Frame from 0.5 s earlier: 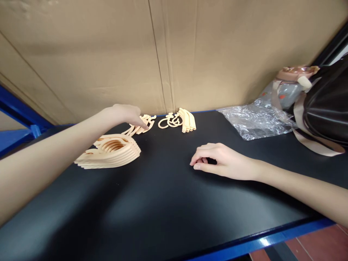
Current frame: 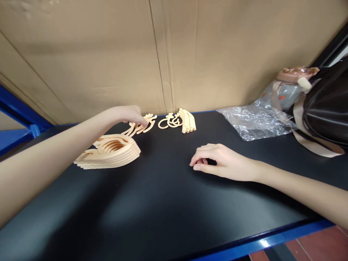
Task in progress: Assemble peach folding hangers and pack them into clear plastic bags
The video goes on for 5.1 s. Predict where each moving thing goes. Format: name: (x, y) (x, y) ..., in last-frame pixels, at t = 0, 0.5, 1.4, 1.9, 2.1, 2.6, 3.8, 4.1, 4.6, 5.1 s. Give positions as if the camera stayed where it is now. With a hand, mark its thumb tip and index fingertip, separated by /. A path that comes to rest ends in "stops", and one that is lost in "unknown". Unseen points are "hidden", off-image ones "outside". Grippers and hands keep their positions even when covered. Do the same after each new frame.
peach notched hanger end piece: hidden (154, 123) (176, 163) (179, 162) (178, 161) (178, 164) (175, 164) stops
peach notched hanger end piece: hidden (155, 125) (177, 166) (179, 166) (179, 166) (179, 169) (178, 168) stops
peach hanger hook: (163, 123) (163, 123) (163, 123) (163, 123) (163, 123) (163, 123) (163, 123) (161, 124) (155, 122) (201, 137)
left hand: (148, 126)/(137, 126) (155, 130)/(143, 132) (167, 170)/(167, 172) (172, 173)/(175, 167) (170, 171)/(177, 168) (173, 173)/(176, 171) (171, 169)/(174, 166) (170, 169)/(172, 169) (169, 169)/(172, 170) (171, 168)/(173, 168)
right hand: (194, 168)/(193, 170) (195, 163)/(193, 164) (191, 163)/(189, 158) (192, 162)/(190, 158) (192, 161)/(190, 158) (192, 161)/(191, 159) (176, 149)/(178, 148) (163, 118)/(166, 119) (155, 112)/(157, 115) (200, 135)/(201, 139)

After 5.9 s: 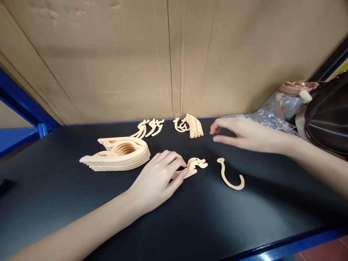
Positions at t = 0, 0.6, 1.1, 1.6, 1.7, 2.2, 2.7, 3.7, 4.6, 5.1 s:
peach notched hanger end piece: (188, 167) (188, 167) (188, 167) (188, 167) (188, 167) (186, 170) (186, 171) (193, 176) (193, 192) (193, 192)
peach notched hanger end piece: (191, 172) (191, 172) (191, 172) (190, 173) (190, 173) (190, 174) (191, 173) (197, 186) (197, 199) (197, 199)
peach hanger hook: (228, 183) (228, 183) (228, 183) (228, 183) (228, 183) (228, 183) (228, 183) (225, 171) (228, 176) (229, 175)
peach curved hanger arm: (198, 125) (199, 126) (204, 125) (216, 124) (216, 122) (191, 149) (191, 151) (193, 152) (193, 152) (193, 157)
peach curved hanger arm: (201, 125) (202, 125) (207, 124) (217, 123) (217, 120) (191, 146) (191, 147) stops
left hand: (186, 170)/(187, 171) (186, 170)/(187, 170) (186, 170)/(186, 170) (186, 172)/(186, 171) (185, 172)/(185, 171) (181, 165)/(180, 171) (187, 174)/(186, 171) (192, 195)/(198, 186) (178, 165)/(179, 160) (179, 167)/(174, 167)
right hand: (214, 140)/(212, 137) (202, 123)/(198, 125) (203, 124)/(209, 121) (213, 126)/(217, 121) (215, 123)/(220, 118) (200, 152)/(200, 145) (203, 147)/(208, 146) (231, 176)/(237, 178) (236, 176)/(240, 180) (234, 175)/(243, 180)

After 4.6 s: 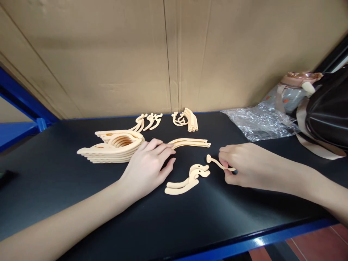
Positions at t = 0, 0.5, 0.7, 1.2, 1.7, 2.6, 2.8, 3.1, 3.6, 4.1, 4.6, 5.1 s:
peach hanger hook: (223, 167) (224, 167) (224, 166) (223, 166) (221, 161) (221, 140) (219, 146) (212, 156) (205, 161) (199, 144) (199, 149) (203, 144)
peach curved hanger arm: (189, 144) (189, 150) (189, 152) (185, 145) (162, 170) (170, 177) (170, 176) (166, 171) (166, 173) (163, 167) (166, 171) (167, 170)
left hand: (174, 157)/(175, 152) (175, 159)/(170, 159) (170, 156)/(167, 159) (168, 146)/(168, 143) (160, 134)/(166, 146) (185, 173)/(174, 171) (185, 171)/(175, 171) (182, 168)/(178, 168) (184, 167)/(186, 163) (177, 159)/(171, 171) (181, 164)/(175, 172) (181, 167)/(174, 177)
right hand: (231, 168)/(234, 172) (230, 167)/(237, 172) (229, 167)/(236, 173) (228, 166)/(234, 173) (225, 162)/(226, 167) (224, 144)/(230, 148) (218, 145)/(231, 150) (209, 154)/(219, 161) (200, 160)/(212, 168) (206, 148)/(210, 162) (200, 160)/(194, 156) (200, 157)/(209, 154)

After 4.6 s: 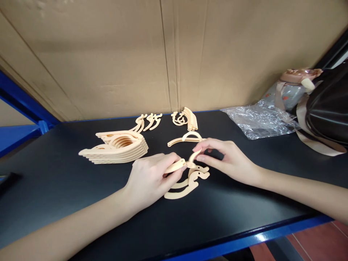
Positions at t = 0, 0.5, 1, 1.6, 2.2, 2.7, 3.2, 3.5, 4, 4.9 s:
peach hanger hook: (198, 149) (203, 143) (200, 145) (201, 145) (198, 151) (200, 147) (198, 147) (198, 147) (200, 147) (201, 148)
peach curved hanger arm: (166, 170) (167, 170) (170, 168) (174, 170) (175, 170) (174, 168) stops
left hand: (181, 164)/(175, 171) (181, 166)/(174, 176) (183, 168)/(185, 167) (189, 173)/(193, 168) (189, 174)/(192, 173) (192, 174)/(193, 169) (192, 176)/(192, 169) (191, 174)/(190, 170) (190, 172)/(189, 169) (189, 170)/(187, 169)
right hand: (199, 159)/(194, 155) (200, 156)/(208, 153) (200, 151)/(200, 152) (199, 152)/(194, 146) (199, 159)/(191, 152) (201, 155)/(194, 145) (199, 158)/(194, 149) (199, 158)/(198, 152) (198, 157)/(204, 152) (199, 159)/(196, 151)

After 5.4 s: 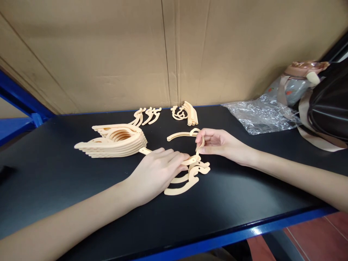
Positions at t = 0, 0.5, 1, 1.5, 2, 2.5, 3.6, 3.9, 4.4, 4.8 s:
peach hanger hook: (202, 140) (202, 140) (203, 141) (195, 135) (181, 125) (176, 129) (180, 136) (180, 135) (182, 135) (184, 135)
peach curved hanger arm: (172, 161) (170, 162) (170, 161) (165, 166) (162, 166) (155, 171) (154, 173) (154, 174) (157, 177) (158, 175)
peach curved hanger arm: (185, 134) (185, 134) (185, 134) (185, 134) (199, 138) (199, 143) (198, 155) (199, 156) (200, 159) (201, 160)
left hand: (188, 164)/(186, 161) (186, 165)/(188, 159) (187, 164)/(189, 155) (179, 160)/(186, 153) (183, 155)/(186, 142) (179, 147)/(182, 149) (177, 146)/(184, 147) (180, 148)/(186, 149) (184, 156)/(186, 156) (185, 156)/(191, 156)
right hand: (198, 151)/(198, 145) (197, 152)/(201, 148) (197, 153)/(200, 151) (196, 151)/(197, 148) (203, 138)/(195, 135) (199, 143)/(199, 145) (197, 161)/(200, 159) (196, 162)/(202, 158) (197, 164)/(208, 160) (197, 166)/(209, 164)

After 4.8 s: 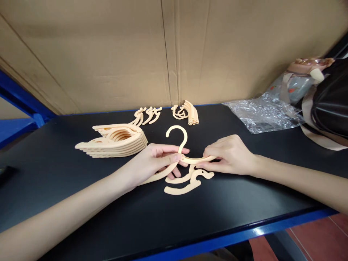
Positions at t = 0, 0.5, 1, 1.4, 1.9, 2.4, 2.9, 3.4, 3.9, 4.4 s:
peach notched hanger end piece: (189, 188) (189, 188) (189, 188) (189, 188) (189, 188) (189, 188) (189, 188) (191, 189) (197, 169) (178, 152)
peach hanger hook: (185, 134) (184, 134) (189, 135) (189, 138) (194, 139) (198, 129) (198, 141) (199, 143) hidden hidden
peach curved hanger arm: (158, 175) (160, 174) (160, 174) (164, 173) (170, 173) (193, 153) (199, 154) (199, 154) (199, 155) (201, 159)
peach curved hanger arm: (202, 160) (202, 159) (202, 160) (194, 138) (195, 134) (198, 125) (194, 138) stops
left hand: (185, 156)/(192, 156) (187, 157)/(193, 160) (188, 160)/(189, 175) (187, 160)/(184, 174) (191, 168)/(192, 166) (183, 152)/(185, 150) (181, 159)/(183, 157) (196, 195)/(198, 177) (186, 179)/(197, 174) (176, 151)/(178, 149)
right hand: (198, 166)/(211, 164) (198, 163)/(213, 164) (198, 166)/(213, 162) (197, 153)/(197, 141) (195, 154)/(196, 150) (209, 137)/(205, 137) (209, 138)/(207, 142) (207, 140)/(202, 142) (201, 148)/(197, 151) (201, 162)/(200, 165)

